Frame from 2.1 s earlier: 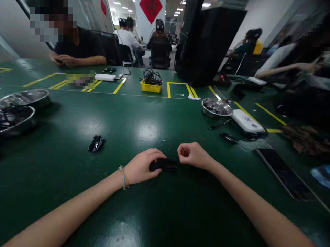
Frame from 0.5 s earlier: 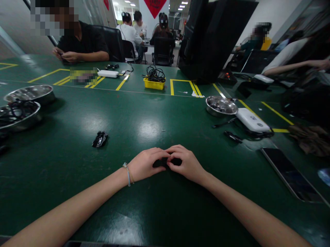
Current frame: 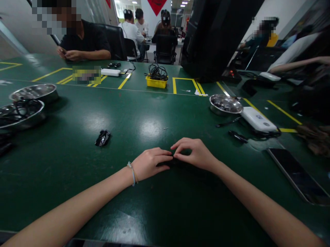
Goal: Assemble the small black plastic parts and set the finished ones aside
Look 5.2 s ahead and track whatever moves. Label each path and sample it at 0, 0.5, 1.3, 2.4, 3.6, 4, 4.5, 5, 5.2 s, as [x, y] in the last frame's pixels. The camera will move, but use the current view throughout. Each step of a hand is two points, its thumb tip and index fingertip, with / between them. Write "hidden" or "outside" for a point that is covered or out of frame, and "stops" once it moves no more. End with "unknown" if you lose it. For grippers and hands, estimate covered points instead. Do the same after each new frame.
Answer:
black plastic part: [169, 161] [173, 162] [177, 162] [176, 162] [174, 163] [174, 161] stops
right hand: [175, 156]/[176, 158] [168, 129]/[169, 129] [178, 162]/[176, 165] [178, 164]/[177, 167] [185, 151]/[185, 152] [185, 159]/[184, 161] [180, 162]/[179, 165] stops

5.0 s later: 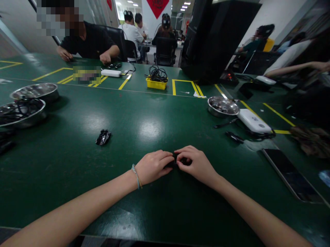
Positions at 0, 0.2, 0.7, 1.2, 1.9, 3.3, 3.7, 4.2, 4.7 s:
black plastic part: [175, 159] [176, 160] [175, 159] [177, 156] [225, 148] [234, 141] stops
left hand: [172, 168]/[174, 161] [172, 167]/[175, 160] [171, 164]/[174, 158] [171, 163]/[175, 157] [219, 150]/[222, 147] [170, 169]/[175, 154] [149, 166]/[157, 154] [131, 144]/[131, 131] [118, 143]/[119, 134]
right hand: [180, 163]/[178, 164] [180, 163]/[178, 164] [180, 165]/[176, 161] [181, 163]/[177, 160] [225, 153]/[223, 149] [246, 146]/[242, 145] [250, 166]/[243, 159] [247, 163]/[247, 165] [229, 139]/[228, 140]

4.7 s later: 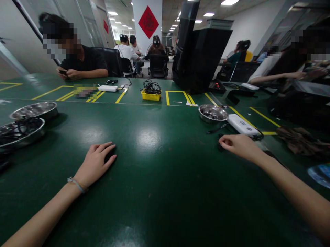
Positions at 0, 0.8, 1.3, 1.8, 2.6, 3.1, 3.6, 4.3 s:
black plastic part: [107, 152] [163, 168] [164, 168] [165, 165] [167, 161] [160, 157] [160, 159] [158, 163]
left hand: [116, 155]/[116, 146] [163, 174]/[170, 155] [159, 184]/[167, 170] [158, 169]/[162, 160] [164, 164]/[166, 156] [159, 162]/[161, 153] [160, 164]/[163, 155] [160, 167]/[165, 157]
right hand: [221, 144]/[220, 145] [175, 168]/[168, 155] [174, 161]/[171, 156] [172, 169]/[169, 160] [169, 168]/[170, 162] [174, 164]/[173, 165] [175, 151]/[175, 152] [166, 143]/[166, 144]

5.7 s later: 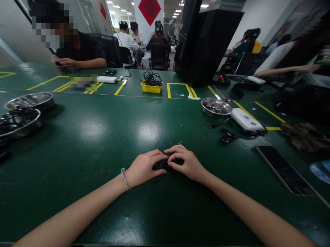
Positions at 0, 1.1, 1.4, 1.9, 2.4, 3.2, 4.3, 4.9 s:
right hand: [170, 164]/[169, 165] [168, 165]/[167, 166] [177, 152]/[175, 154] [191, 157]/[190, 158] [171, 163]/[171, 165] [171, 166]/[170, 167] [189, 124]/[189, 123] [185, 141]/[184, 142]

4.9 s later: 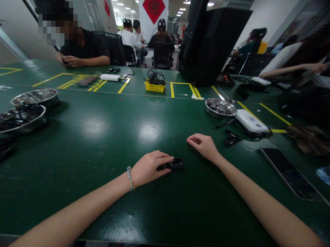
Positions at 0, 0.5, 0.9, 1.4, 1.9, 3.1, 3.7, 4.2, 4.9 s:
black plastic part: [172, 164] [171, 157] [170, 167] [175, 174] [174, 175] [171, 165] [171, 165] [170, 166] [174, 166]
left hand: [169, 170]/[175, 160] [167, 156]/[168, 156] [167, 172]/[175, 168] [170, 179]/[175, 175] [171, 181]/[178, 171] [168, 173]/[173, 162] [168, 172]/[172, 161] [169, 172]/[174, 163] [170, 172]/[176, 164]
right hand: [189, 141]/[188, 142] [184, 146]/[180, 147] [186, 154]/[187, 150] [181, 150]/[179, 147] [183, 157]/[182, 159] [173, 166]/[171, 167] [172, 165]/[171, 166] [173, 166]/[173, 168] [174, 166]/[173, 169]

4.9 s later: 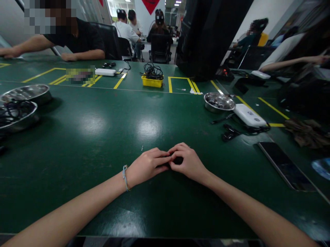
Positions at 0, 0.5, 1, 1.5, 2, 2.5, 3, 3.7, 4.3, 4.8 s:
black plastic part: [172, 161] [174, 167] [175, 169] [175, 159] [173, 158] stops
small metal pin: [142, 148] [142, 148] [157, 151] [174, 155] hidden hidden hidden hidden hidden hidden
left hand: [168, 167]/[174, 160] [170, 174]/[176, 167] [170, 176]/[176, 168] [167, 167]/[173, 160] [167, 166]/[172, 158] stops
right hand: [172, 162]/[172, 164] [147, 148]/[143, 146] [153, 144]/[153, 145] [177, 154]/[175, 156] [174, 160]/[171, 161] [173, 162]/[172, 163] [188, 141]/[185, 141] [192, 147]/[191, 147] [175, 157]/[174, 160] [175, 159]/[173, 161]

